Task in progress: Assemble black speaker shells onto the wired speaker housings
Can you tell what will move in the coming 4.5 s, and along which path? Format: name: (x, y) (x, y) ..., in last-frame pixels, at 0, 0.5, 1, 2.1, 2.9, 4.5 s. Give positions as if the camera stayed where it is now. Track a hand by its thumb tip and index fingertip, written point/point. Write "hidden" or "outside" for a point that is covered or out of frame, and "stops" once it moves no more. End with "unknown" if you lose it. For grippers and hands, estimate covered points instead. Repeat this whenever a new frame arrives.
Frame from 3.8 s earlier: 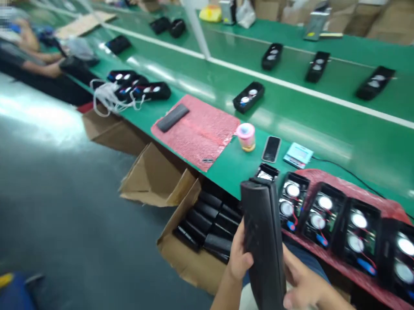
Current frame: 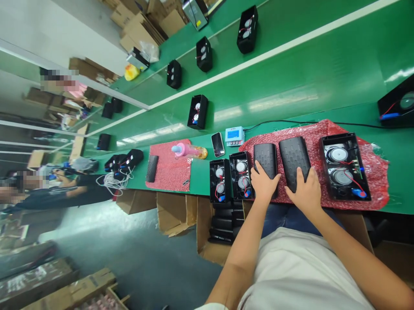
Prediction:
left hand: (278, 175)/(254, 162) (277, 175)/(256, 162) (278, 175)/(256, 161) (277, 175)/(256, 161) (277, 175)/(261, 158) (210, 237)/(204, 238)
right hand: (288, 186)/(300, 170) (288, 185)/(302, 169) (289, 181)/(302, 162) (288, 182)/(301, 162) (286, 179)/(296, 158) (223, 242)/(220, 228)

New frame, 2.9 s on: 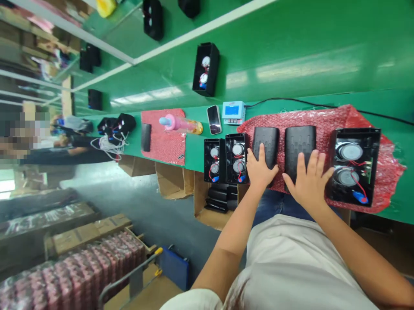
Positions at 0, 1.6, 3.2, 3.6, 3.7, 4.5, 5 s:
black speaker shell: (265, 148) hidden (264, 158) stops
black speaker shell: (300, 153) hidden hidden hidden hidden (300, 162) (300, 162)
black speaker shell: hidden (199, 203) (284, 216) (285, 218) (283, 217) (237, 155) (237, 153)
black speaker shell: hidden hidden hidden hidden hidden (384, 163) (366, 163)
left hand: (276, 166)/(261, 144) (203, 207)/(198, 207) (251, 229)/(302, 207) (255, 223)/(306, 207) (254, 221)/(305, 208) (247, 165)/(233, 152) (248, 164)/(230, 149)
right hand: (285, 173)/(302, 152) (213, 217)/(212, 204) unknown

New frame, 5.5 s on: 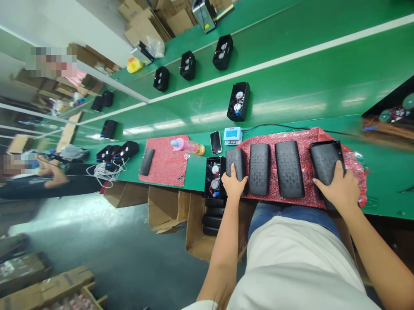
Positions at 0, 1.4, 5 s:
right hand: (314, 178)/(340, 163) (313, 171)/(342, 158) (217, 222)/(227, 220)

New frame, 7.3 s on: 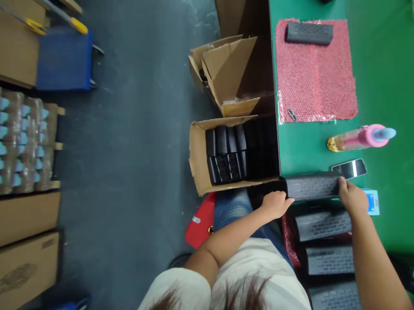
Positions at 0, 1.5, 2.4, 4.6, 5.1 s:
black speaker shell: hidden hidden hidden (222, 160) (317, 146)
wired speaker housing: hidden outside hidden (286, 137) (282, 135)
left hand: (293, 199)/(285, 202) (333, 193)/(330, 173) (325, 185)/(322, 169) (227, 163)/(227, 165) (295, 176)/(290, 177)

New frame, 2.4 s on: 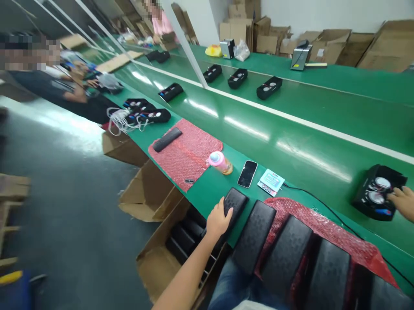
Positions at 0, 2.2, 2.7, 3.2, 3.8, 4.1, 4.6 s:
black speaker shell: (232, 208) (228, 218) stops
black speaker shell: hidden (187, 257) (178, 207) (198, 200) stops
wired speaker housing: hidden (182, 207) (156, 223) hidden hidden hidden hidden
left hand: (230, 208)/(222, 198) (189, 257)/(191, 259) (165, 251)/(169, 252) (191, 224)/(178, 213) (190, 223)/(178, 212) (192, 221)/(181, 211) (189, 223)/(177, 213)

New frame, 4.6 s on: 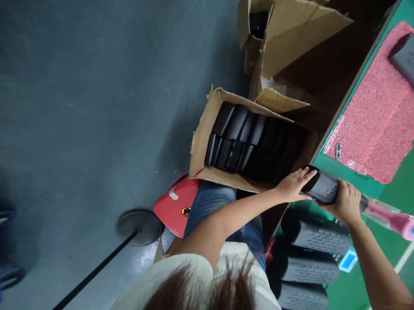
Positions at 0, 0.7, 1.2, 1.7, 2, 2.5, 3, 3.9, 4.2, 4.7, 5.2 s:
black speaker shell: (303, 297) (303, 297) (303, 297) (300, 299) (300, 298) (290, 302) (289, 294) stops
left hand: (312, 199)/(318, 175) (327, 284)/(343, 275) (304, 301)/(320, 293) (288, 308)/(316, 289) (294, 307)/(320, 289) outside/(309, 283) (296, 306)/(302, 281) (300, 308)/(305, 283) (300, 308)/(305, 282) outside/(306, 275) outside/(307, 275)
right hand: (317, 198)/(337, 179) outside outside outside/(279, 304) outside/(283, 308) outside outside outside outside outside outside

